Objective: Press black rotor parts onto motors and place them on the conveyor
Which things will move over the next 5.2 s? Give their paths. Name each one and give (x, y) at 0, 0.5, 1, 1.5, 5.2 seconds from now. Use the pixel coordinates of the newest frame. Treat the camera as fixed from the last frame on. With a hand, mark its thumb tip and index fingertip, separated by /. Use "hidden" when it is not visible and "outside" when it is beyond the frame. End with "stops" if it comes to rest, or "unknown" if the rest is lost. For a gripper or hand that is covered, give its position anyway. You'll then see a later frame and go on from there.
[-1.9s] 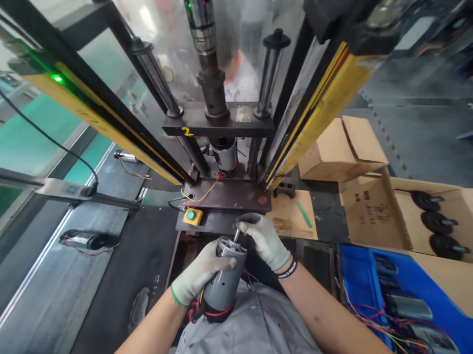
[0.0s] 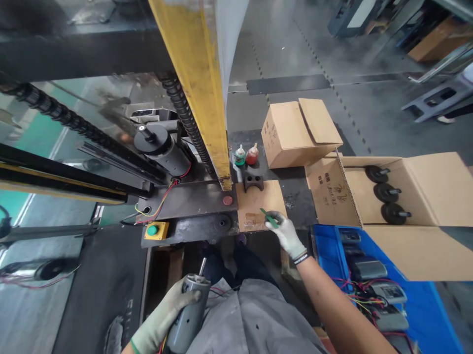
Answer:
grey cylindrical motor with wires: (188, 315) (181, 315) (179, 311) (184, 298) outside
green stick tool: (269, 218) (262, 220) (264, 225) (269, 228) hidden
left hand: (203, 291)/(206, 285) (197, 292)/(201, 286) (194, 289)/(200, 283) (198, 285)/(203, 274) outside
right hand: (266, 222)/(266, 216) (258, 220)/(258, 220) (260, 226)/(260, 227) (261, 232)/(261, 228) (81, 300)/(96, 286)

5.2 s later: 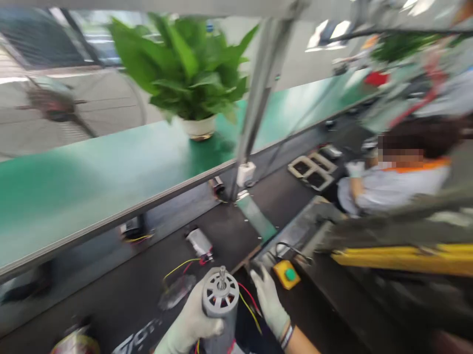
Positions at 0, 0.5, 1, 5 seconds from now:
grey cylindrical motor with wires: (220, 313) outside (419, 325) (423, 279)
left hand: (226, 328)/(229, 277) outside outside/(406, 301) outside

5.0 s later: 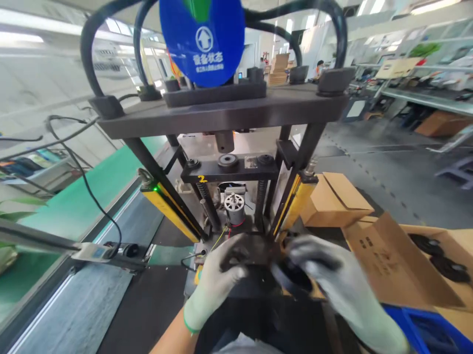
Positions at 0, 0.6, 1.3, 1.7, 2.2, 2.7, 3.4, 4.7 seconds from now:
black rotor disc: hidden (211, 253) (232, 196) (234, 198) stops
left hand: (244, 269)/(240, 239) (206, 260)/(209, 241) (234, 205)/(229, 191) (234, 202)/(231, 191) (234, 205)/(232, 192) (228, 199)/(232, 191) stops

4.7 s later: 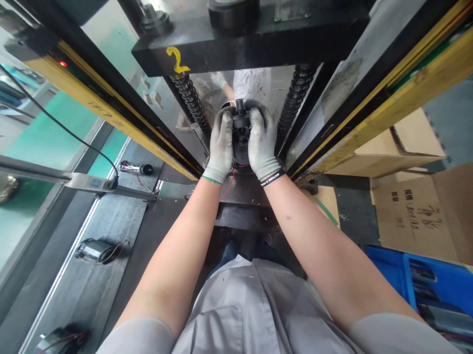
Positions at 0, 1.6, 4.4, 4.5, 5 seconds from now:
black rotor disc: (241, 118) (240, 122) hidden hidden (242, 132)
grey cylindrical motor with wires: hidden hidden (148, 256) (159, 252) (226, 301)
left hand: (227, 114)/(238, 109) (221, 115)/(230, 101) (145, 239)/(149, 242) (155, 236)/(160, 238) (230, 281)/(233, 247)
right hand: (255, 108)/(246, 104) (249, 118)/(243, 104) unknown

